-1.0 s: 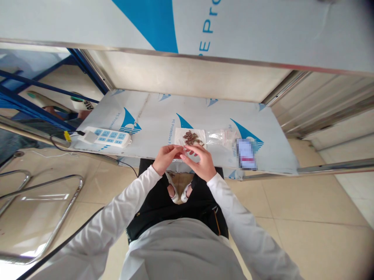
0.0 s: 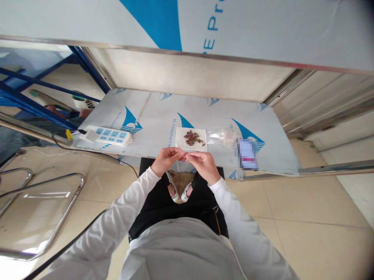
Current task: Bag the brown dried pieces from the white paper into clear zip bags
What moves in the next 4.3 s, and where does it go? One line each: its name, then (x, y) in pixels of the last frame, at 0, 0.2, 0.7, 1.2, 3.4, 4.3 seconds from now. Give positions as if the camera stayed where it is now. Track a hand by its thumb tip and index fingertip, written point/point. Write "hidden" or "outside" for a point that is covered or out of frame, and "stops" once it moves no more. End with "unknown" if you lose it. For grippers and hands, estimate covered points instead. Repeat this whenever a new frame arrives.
clear zip bag: (183, 164) (183, 166) (186, 166) (190, 162) hidden (191, 142)
left hand: (186, 153)/(185, 155) (187, 156)/(185, 160) (188, 161)/(185, 164) (187, 162)/(186, 167) (202, 135)/(202, 134) (200, 150)/(192, 130)
right hand: (186, 156)/(182, 156) (186, 159)/(182, 159) (191, 159)/(188, 161) (190, 161)/(187, 157) (204, 173)/(202, 170) (199, 143)/(197, 144)

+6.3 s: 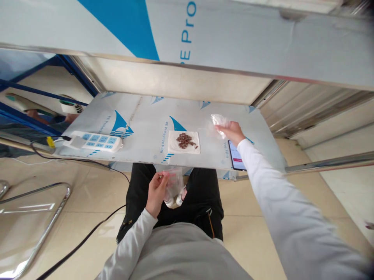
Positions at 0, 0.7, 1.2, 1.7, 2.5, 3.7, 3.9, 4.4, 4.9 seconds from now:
clear zip bag: (174, 187) (137, 168) hidden hidden (150, 151) (181, 190) (177, 182) (177, 170) (172, 155)
stack of clear zip bags: (218, 124) (139, 162) (142, 126) (145, 129) (143, 133) stops
left hand: (171, 173)/(169, 174) (146, 162)/(146, 155) (143, 130)/(132, 129) (150, 136)/(148, 128) (153, 151)/(153, 143) (178, 196)/(176, 199) (176, 193)/(175, 197) (185, 175)/(183, 163) (181, 155)/(177, 150)
right hand: (215, 128)/(217, 129) (147, 168)/(141, 148) (183, 196)/(185, 184) (187, 196)/(187, 186) (182, 179)/(179, 176) (187, 189)/(184, 187) (188, 187)/(180, 187) (183, 168)/(185, 168) (197, 147)/(193, 147)

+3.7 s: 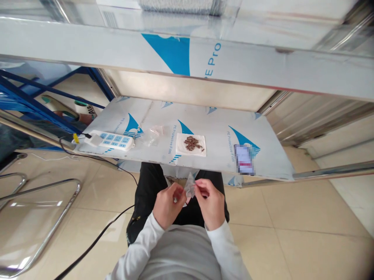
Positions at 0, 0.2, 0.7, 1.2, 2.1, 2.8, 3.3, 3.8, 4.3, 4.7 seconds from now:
clear zip bag: (189, 187) (186, 179) (186, 169) (181, 155) (188, 149) (178, 149) (181, 149) (176, 149) (176, 150) (179, 150)
left hand: (186, 193)/(185, 195) (186, 189)/(184, 192) (193, 174)/(191, 163) (189, 156)/(185, 151) (194, 149)/(190, 144) (185, 148)/(181, 145) (188, 148)/(184, 144) (183, 148)/(179, 144) (183, 148)/(179, 144) (188, 150)/(184, 145)
right hand: (195, 186)/(192, 184) (197, 184)/(189, 184) (192, 167)/(194, 167) (204, 149)/(199, 149) (192, 144)/(189, 143) (199, 145)/(197, 144) (193, 141)/(191, 140) (200, 147)/(198, 144) (196, 143)/(196, 142) (179, 149)/(178, 147)

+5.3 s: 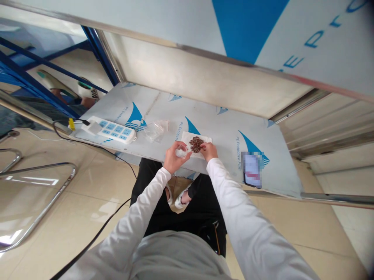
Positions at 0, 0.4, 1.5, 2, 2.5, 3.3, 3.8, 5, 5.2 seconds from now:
clear zip bag: (182, 153) (183, 154) (193, 150) (196, 150) (194, 156) (196, 156) (196, 158) (200, 163) (199, 165)
left hand: (190, 153)/(185, 147) (192, 153)/(187, 148) (200, 162)/(193, 142) (202, 166)/(194, 141) (194, 147)/(192, 147) (192, 149)/(191, 149) (194, 152)/(193, 151) (201, 158)/(200, 156) (203, 160)/(201, 159)
right hand: (201, 149)/(200, 147) (202, 146)/(202, 147) (198, 148)/(196, 147) (206, 145)/(202, 144) (206, 152)/(202, 153) (198, 152)/(196, 149) (199, 155)/(198, 151) (208, 159)/(207, 158) (205, 160)/(205, 159)

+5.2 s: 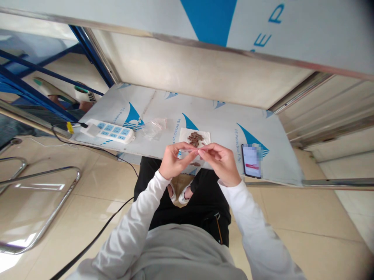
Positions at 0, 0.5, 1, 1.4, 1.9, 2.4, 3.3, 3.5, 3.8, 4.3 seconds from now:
clear zip bag: (196, 158) (197, 161) (226, 143) stops
clear zip bag: hidden hidden hidden (168, 148) (181, 157) (188, 162) (190, 156) (189, 153) (193, 148) (186, 147)
left hand: (199, 153)/(197, 152) (193, 151)/(196, 156) (157, 134)/(157, 132) (170, 145)/(172, 141) (182, 144)/(182, 145) (190, 151)/(190, 153) (197, 157)/(194, 147) (195, 154)/(193, 145) (200, 149)/(197, 140) (192, 147)/(189, 140)
right hand: (201, 153)/(201, 152) (204, 156)/(204, 156) (227, 140)/(233, 138) (184, 138)/(183, 139) (183, 149)/(182, 148) (191, 154)/(189, 154) (204, 144)/(202, 144) (201, 142)/(200, 141) (198, 142)/(194, 144) (198, 145)/(195, 144)

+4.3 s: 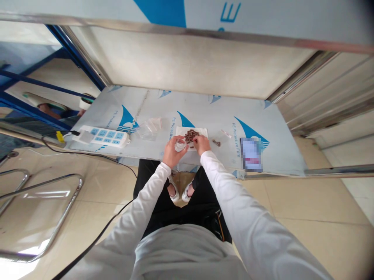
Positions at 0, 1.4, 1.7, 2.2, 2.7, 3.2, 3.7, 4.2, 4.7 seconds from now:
clear zip bag: (181, 146) (180, 146) (185, 149) (183, 147) (180, 148) (187, 147) (192, 149) (188, 148) (186, 148)
left hand: (187, 146)/(183, 138) (187, 147)/(184, 139) (193, 150)/(190, 140) (191, 147)/(187, 140) (189, 149)/(185, 140) (194, 154)/(187, 136) (185, 147)/(184, 146) (183, 140)/(182, 140) (180, 141)/(179, 141)
right hand: (195, 142)/(191, 142) (192, 139)/(190, 136) (187, 147)/(184, 146) (203, 143)/(202, 140) (191, 140)/(191, 139) (192, 144)/(191, 145) (202, 140)/(199, 139) (202, 141)/(202, 139) (198, 141)/(199, 140)

